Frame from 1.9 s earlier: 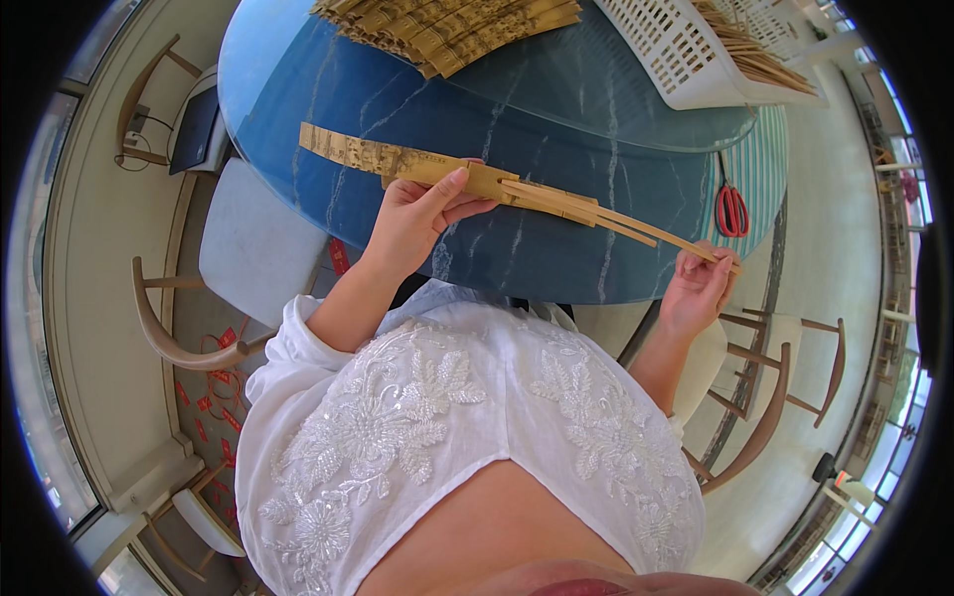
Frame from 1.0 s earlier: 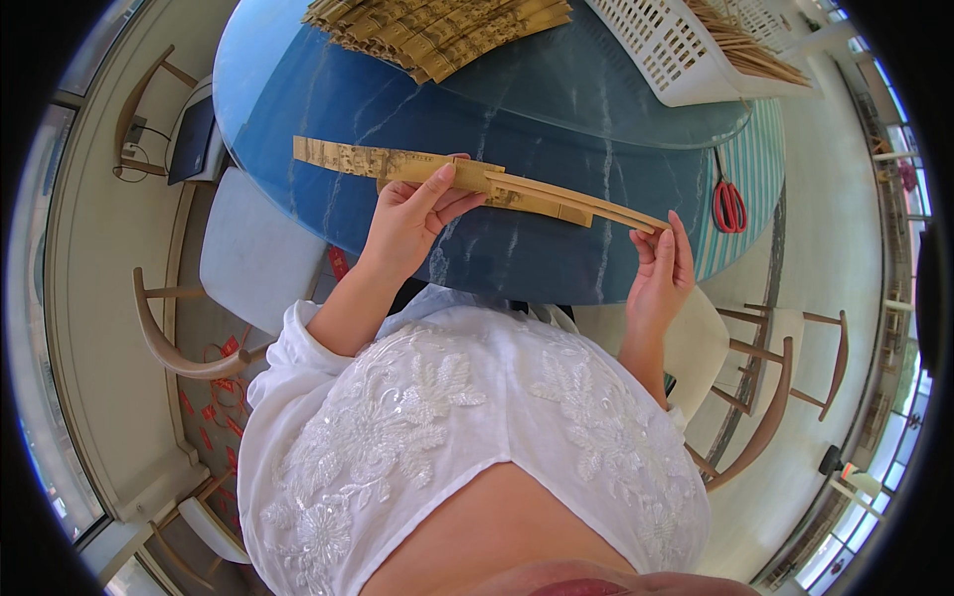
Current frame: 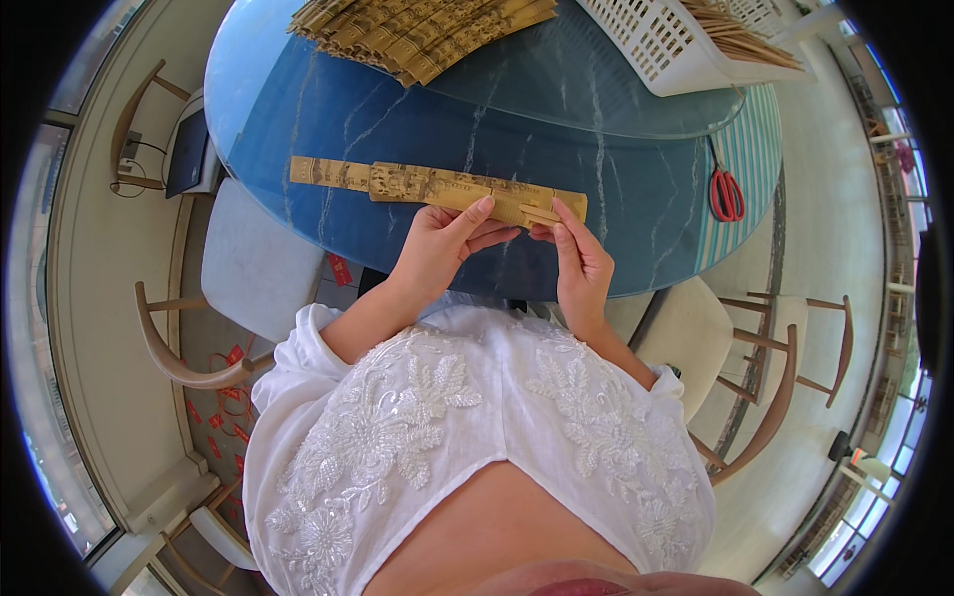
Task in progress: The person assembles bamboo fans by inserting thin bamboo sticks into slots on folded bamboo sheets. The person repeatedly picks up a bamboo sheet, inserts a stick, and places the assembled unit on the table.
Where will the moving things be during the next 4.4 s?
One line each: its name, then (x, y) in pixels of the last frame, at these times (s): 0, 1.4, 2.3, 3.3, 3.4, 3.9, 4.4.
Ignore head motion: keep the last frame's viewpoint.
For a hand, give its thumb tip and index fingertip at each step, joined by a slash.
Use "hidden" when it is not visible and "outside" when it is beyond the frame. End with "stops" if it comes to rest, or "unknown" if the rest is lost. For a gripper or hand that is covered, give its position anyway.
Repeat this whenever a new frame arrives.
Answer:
printed brown paper sleeve: (417, 183) (421, 208) (505, 207) outside outside outside hidden
left hand: (482, 199)/(501, 195) (506, 254)/(516, 250) (378, 198)/(386, 199) (335, 29)/(321, 29) (337, 30)/(321, 30) (349, 37)/(328, 33) (502, 212)/(511, 175)
right hand: (556, 230)/(552, 199) (549, 265)/(526, 244) (630, 229)/(621, 214) (620, 223)/(613, 211) (622, 222)/(613, 211) (622, 222)/(615, 210) (713, 13)/(710, 3)

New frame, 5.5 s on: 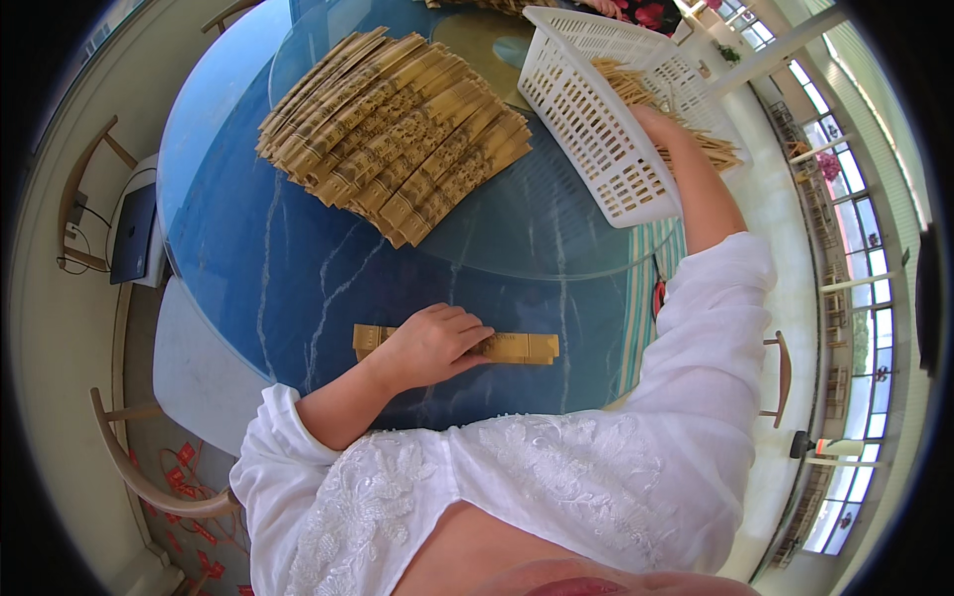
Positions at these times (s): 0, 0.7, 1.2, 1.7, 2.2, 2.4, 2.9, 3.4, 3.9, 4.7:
printed brown paper sleeve: (484, 346) (484, 346) (484, 346) (484, 346) (484, 346) (466, 355) (466, 354) (462, 361) (465, 361) (488, 376)
pair of bamboo chopsticks: hidden (666, 302) (615, 350) (621, 375) (633, 363) (631, 360) (630, 358) (623, 357) (620, 353) (608, 353)
left hand: (482, 360)/(490, 333) (472, 346)/(482, 323) (499, 395)/(500, 391) (516, 407)/(514, 410) (521, 348)/(528, 333) (522, 348)/(527, 335) (520, 346)/(525, 336) (516, 349)/(521, 337) (516, 348)/(516, 339) (528, 358)/(524, 350)
right hand: (607, 116)/(606, 126) (743, 275)/(713, 276) (646, 327)/(621, 330) (645, 360)/(628, 358) (657, 356)/(642, 353) (652, 352)/(639, 348) (643, 351)/(633, 344) (636, 350)/(624, 343) (632, 346)/(620, 339) (611, 345)/(599, 340)

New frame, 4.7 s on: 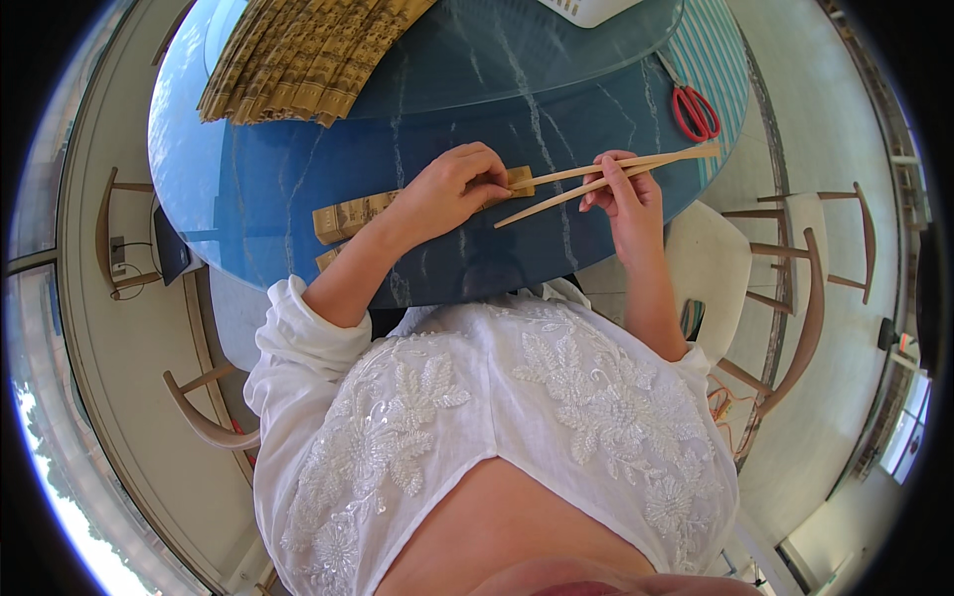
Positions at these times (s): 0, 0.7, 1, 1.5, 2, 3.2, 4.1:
printed brown paper sleeve: (417, 218) (434, 256) (433, 253) (411, 248) (410, 257) (441, 267) (437, 296)
pair of bamboo chopsticks: (611, 173) (570, 181) (564, 187) (606, 175) (623, 182) (623, 189) (583, 182)
left hand: (505, 195)/(498, 187) (475, 215)/(473, 215) (470, 215)/(465, 215) (453, 214)/(452, 214) (454, 226)/(454, 224) (472, 237)/(472, 238) (476, 245)/(494, 250)
right hand: (610, 161)/(596, 159) (561, 177)/(546, 177) (551, 183)/(535, 181) (663, 160)/(643, 139) (667, 163)/(657, 134) (680, 162)/(723, 131) (622, 157)/(646, 119)

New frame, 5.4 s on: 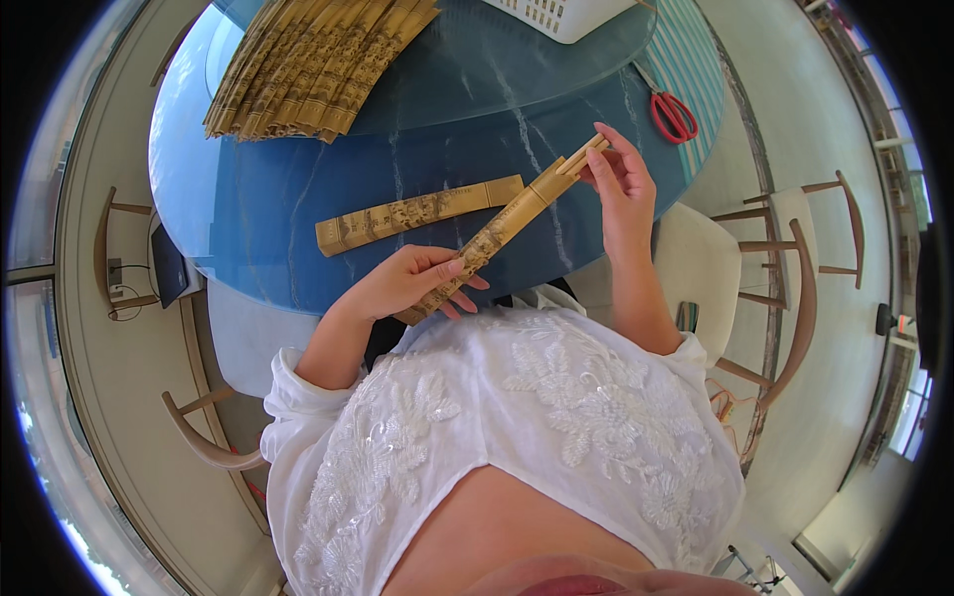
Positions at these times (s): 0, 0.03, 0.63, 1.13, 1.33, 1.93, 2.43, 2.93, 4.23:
printed brown paper sleeve: (486, 243) (487, 242) (500, 238) (509, 224) (513, 222) (513, 217) (501, 225) (505, 196) (227, 69)
pair of bamboo chopsticks: (583, 155) (583, 154) (588, 149) (603, 127) (607, 126) (586, 129) hidden hidden hidden
left hand: (464, 259)/(483, 264) (462, 263)/(482, 269) (468, 255)/(491, 264) (481, 269)/(501, 256) (479, 264)/(500, 259) (473, 242)/(500, 249) (473, 229)/(499, 234) (427, 249)/(439, 240) (237, 115)/(219, 112)
right hand: (588, 155)/(593, 127) (593, 152)/(598, 125) (585, 155)/(597, 125) (590, 138)/(608, 106) (594, 138)/(611, 107) (563, 160)/(579, 120) (560, 161)/(565, 134) (613, 141)/(612, 122) (579, 154)/(575, 136)

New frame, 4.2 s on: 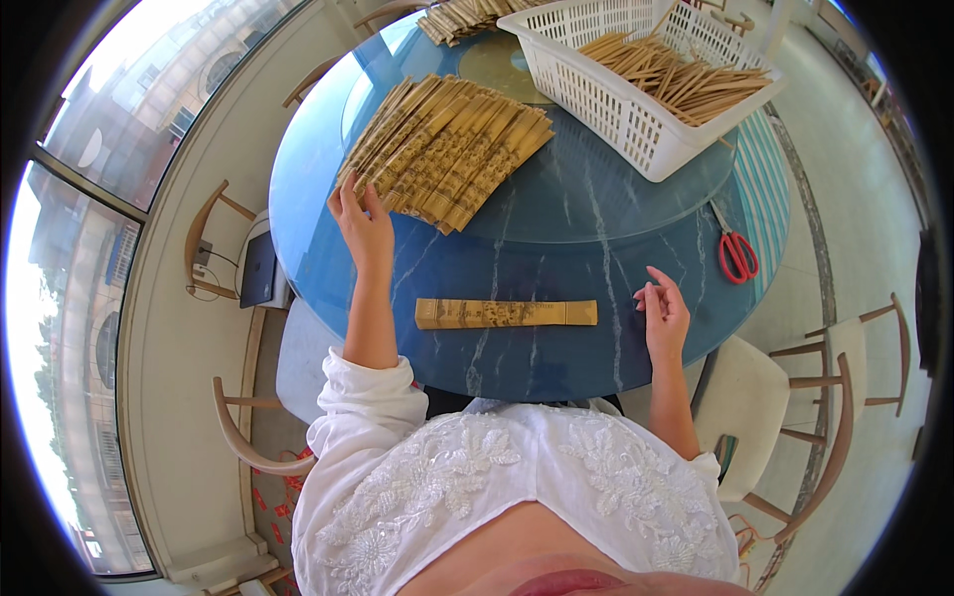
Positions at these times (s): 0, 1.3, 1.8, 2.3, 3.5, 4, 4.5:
pair of bamboo chopsticks: hidden hidden hidden hidden hidden (663, 2) (602, 229)
left hand: (372, 182)/(355, 172) (341, 189)/(315, 182) (504, 324)/(500, 295) (505, 327)/(502, 305) (505, 324)/(498, 304) (505, 326)/(499, 305) (487, 316)/(498, 287)
right hand: (649, 286)/(648, 269) (660, 278)/(661, 258) (651, 97)/(653, 93) (641, 108)/(645, 123) (626, 94)/(627, 108) (682, 31)/(688, 38) (633, 215)/(612, 219)

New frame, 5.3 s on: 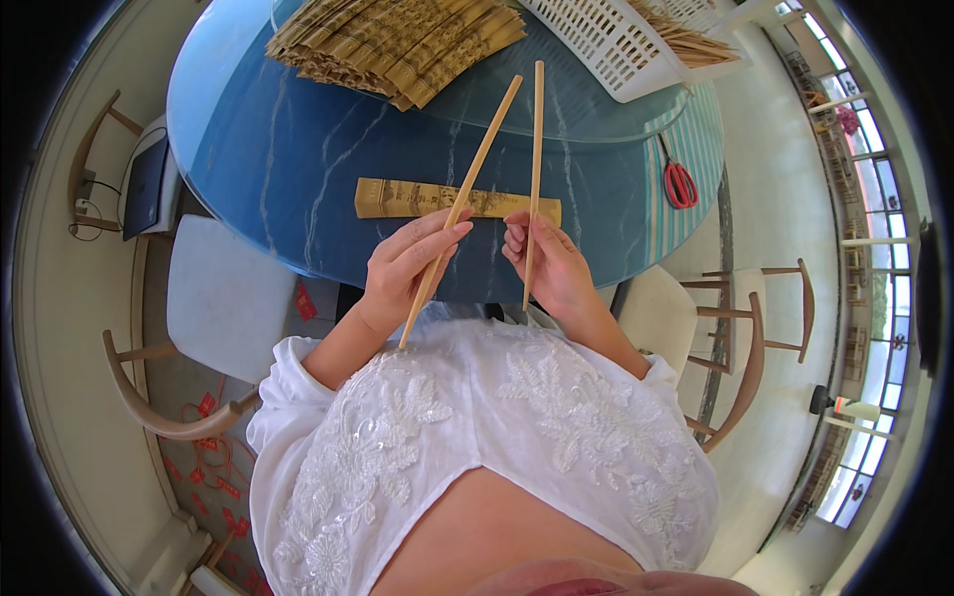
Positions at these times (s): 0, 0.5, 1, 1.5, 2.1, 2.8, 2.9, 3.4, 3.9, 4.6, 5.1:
printed brown paper sleeve: (455, 201) (455, 201) (455, 201) (450, 204) (450, 204) (450, 203) (450, 203) (476, 180) (481, 174) (461, 140) (450, 138)
pair of bamboo chopsticks: (499, 197) (518, 225) (563, 254) (647, 242) (648, 239) (646, 235) (646, 234) (627, 216) (622, 209) (640, 195) (611, 191)
left hand: (458, 249)/(465, 223) (486, 269)/(518, 244) (504, 296)/(528, 263) (541, 222)/(546, 213) (543, 219)/(546, 211) (539, 213)/(541, 206) (538, 213)/(541, 205) (550, 221)/(546, 214) (524, 162)/(529, 184) (493, 128)/(515, 138) (499, 137)/(520, 147)
right hand: (536, 213)/(505, 207) (513, 234)/(497, 223) (594, 226)/(575, 236) (674, 231)/(659, 235) (670, 231)/(655, 231) (668, 226)/(652, 225) (666, 224)/(649, 224) (640, 205)/(622, 202) (651, 199)/(630, 194) (689, 202)/(675, 198) (609, 180)/(600, 174)

